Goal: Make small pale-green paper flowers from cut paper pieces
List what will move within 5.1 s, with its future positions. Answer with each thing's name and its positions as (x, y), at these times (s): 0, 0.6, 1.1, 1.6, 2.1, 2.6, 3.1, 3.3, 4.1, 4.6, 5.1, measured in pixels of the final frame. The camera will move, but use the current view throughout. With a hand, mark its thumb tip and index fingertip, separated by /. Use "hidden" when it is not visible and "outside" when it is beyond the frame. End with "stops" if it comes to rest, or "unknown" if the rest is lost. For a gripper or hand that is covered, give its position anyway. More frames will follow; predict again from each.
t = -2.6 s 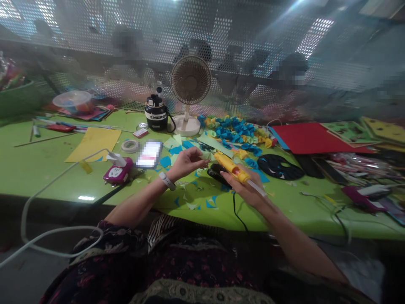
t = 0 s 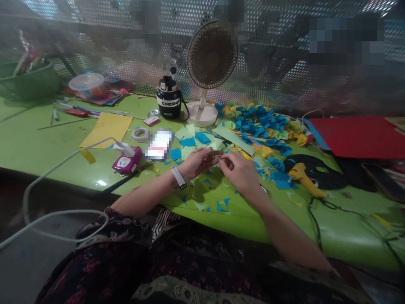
pale-green paper flower: (217, 155) (219, 147) (220, 147) (219, 146) (219, 146) (221, 146) (227, 149) (228, 149) (230, 154) (229, 153) (229, 151)
left hand: (213, 148)/(211, 151) (215, 148)/(210, 150) (216, 148)/(211, 151) (216, 149)/(210, 150) (216, 148)/(212, 151) (217, 147)/(211, 150) (223, 155)/(219, 157) (223, 157)/(220, 158) (223, 164)/(223, 164) (222, 164)/(223, 165) (222, 160)/(224, 159)
right hand: (221, 160)/(219, 160) (220, 162)/(220, 159) (219, 162)/(219, 162) (216, 164)/(216, 161) (216, 163)/(214, 163) (216, 162)/(216, 164) (232, 154)/(232, 157) (233, 155)/(231, 156) (233, 160)/(231, 159) (231, 160)/(229, 159) (234, 159)/(236, 155)

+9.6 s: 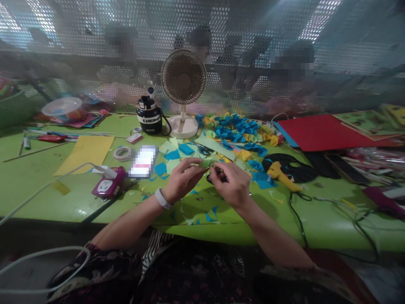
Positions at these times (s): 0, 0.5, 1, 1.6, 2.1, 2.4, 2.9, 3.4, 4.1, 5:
left hand: (203, 172)/(205, 170) (203, 172)/(206, 171) (204, 172)/(205, 171) (203, 170)/(204, 169) (200, 165)/(201, 163) (200, 165)/(201, 162) (200, 163)/(202, 157) (201, 164)/(204, 160) (202, 165)/(204, 162) (201, 165)/(199, 165)
right hand: (213, 167)/(212, 166) (213, 167)/(210, 167) (213, 167)/(211, 167) (212, 167)/(211, 162) (218, 162)/(216, 157) (216, 163)/(212, 160) (213, 163)/(211, 160) (212, 166)/(209, 161) (214, 163)/(210, 161) (209, 166)/(206, 164)

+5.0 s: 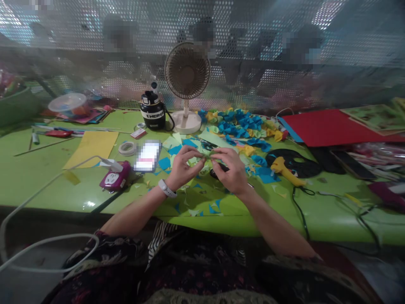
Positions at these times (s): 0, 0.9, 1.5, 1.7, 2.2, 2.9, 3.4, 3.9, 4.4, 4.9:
pale-green paper flower: (208, 155) (208, 156) (206, 153) (207, 151) (218, 146) (219, 123) (213, 130) stops
pale-green paper square: hidden hidden hidden hidden hidden hidden (191, 156) (191, 156) (191, 144) (192, 149)
left hand: (205, 159)/(203, 159) (205, 155)/(203, 153) (198, 158)/(200, 147) (199, 156)/(198, 143) (187, 142)/(186, 139) (161, 126)/(160, 126) (159, 127)/(158, 125) (163, 128)/(163, 127) (174, 135)/(175, 133) (186, 146)/(187, 145)
right hand: (213, 160)/(209, 158) (215, 157)/(212, 157) (213, 158)/(212, 158) (214, 155)/(214, 157) (221, 150)/(223, 150) (219, 119)/(222, 120) (200, 146)/(199, 146) unknown

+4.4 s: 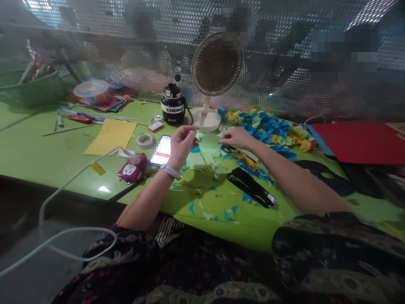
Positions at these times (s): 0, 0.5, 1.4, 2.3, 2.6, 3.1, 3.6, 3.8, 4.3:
pale-green paper square: (211, 144) (212, 150) (228, 162) (234, 165) (235, 165) (238, 166) (238, 165) stops
left hand: (196, 132)/(197, 131) (205, 145)/(206, 145) (222, 153)/(226, 153) (234, 171)/(231, 147) (234, 171)/(231, 148) (234, 170)/(229, 146) (233, 169)/(227, 145) (233, 169)/(227, 146) (231, 175)/(227, 153)
right hand: (220, 142)/(224, 144) (220, 153)/(222, 153) (232, 168)/(228, 169) (239, 167)/(239, 174) (238, 168)/(239, 174) (240, 164)/(248, 165) (237, 166)/(243, 176) (238, 166)/(243, 177) (234, 168)/(244, 178)

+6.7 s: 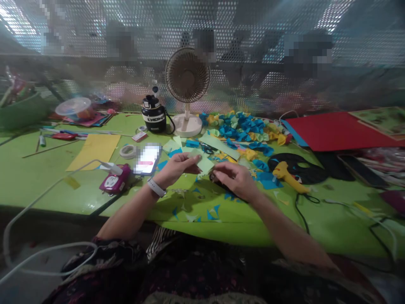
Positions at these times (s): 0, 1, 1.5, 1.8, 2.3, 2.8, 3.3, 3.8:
left hand: (203, 157)/(197, 165) (208, 175)/(211, 166) (208, 175)/(211, 167) (208, 173)/(210, 168) (209, 173)/(212, 170) (211, 174)/(212, 156) (216, 177)/(207, 182) (214, 177)/(206, 181)
right hand: (212, 173)/(210, 171) (213, 169)/(215, 172) (212, 169)/(215, 172) (212, 169)/(214, 172) (212, 169)/(214, 171) (214, 166)/(215, 172) (215, 165)/(217, 172) (212, 169)/(220, 180)

